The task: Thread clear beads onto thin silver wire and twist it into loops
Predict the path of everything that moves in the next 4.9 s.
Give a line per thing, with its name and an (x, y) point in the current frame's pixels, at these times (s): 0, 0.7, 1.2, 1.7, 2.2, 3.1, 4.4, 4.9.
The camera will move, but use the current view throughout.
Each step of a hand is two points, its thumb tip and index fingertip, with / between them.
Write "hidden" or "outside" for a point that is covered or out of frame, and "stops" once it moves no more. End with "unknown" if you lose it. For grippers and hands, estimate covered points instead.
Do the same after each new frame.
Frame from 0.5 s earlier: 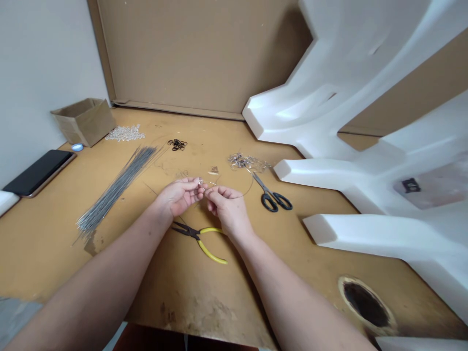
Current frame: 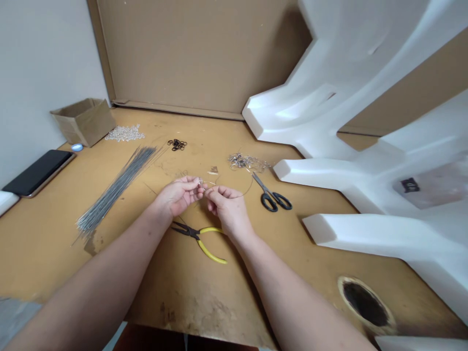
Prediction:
thin looped silver wire: (214, 186) (214, 186) (213, 187) (213, 184) (210, 183) (213, 178) (216, 176) (218, 187)
small clear bead: (201, 181) (200, 181) (200, 184) (202, 183) (201, 184) (206, 185) (212, 181) (210, 193)
small clear bead: hidden hidden hidden hidden hidden hidden (188, 144) (201, 182)
left hand: (198, 182)/(199, 181) (198, 181)/(199, 179) (198, 182)/(199, 181) (198, 180)/(197, 179) (197, 182)/(195, 179) (122, 142)/(125, 141) (181, 142)/(183, 136) (194, 182)/(196, 176)
right hand: (207, 192)/(209, 200) (207, 192)/(208, 199) (205, 193)/(207, 200) (205, 190)/(205, 196) (203, 190)/(204, 197) (208, 188)/(207, 192) (212, 184)/(211, 187) (212, 194)/(211, 199)

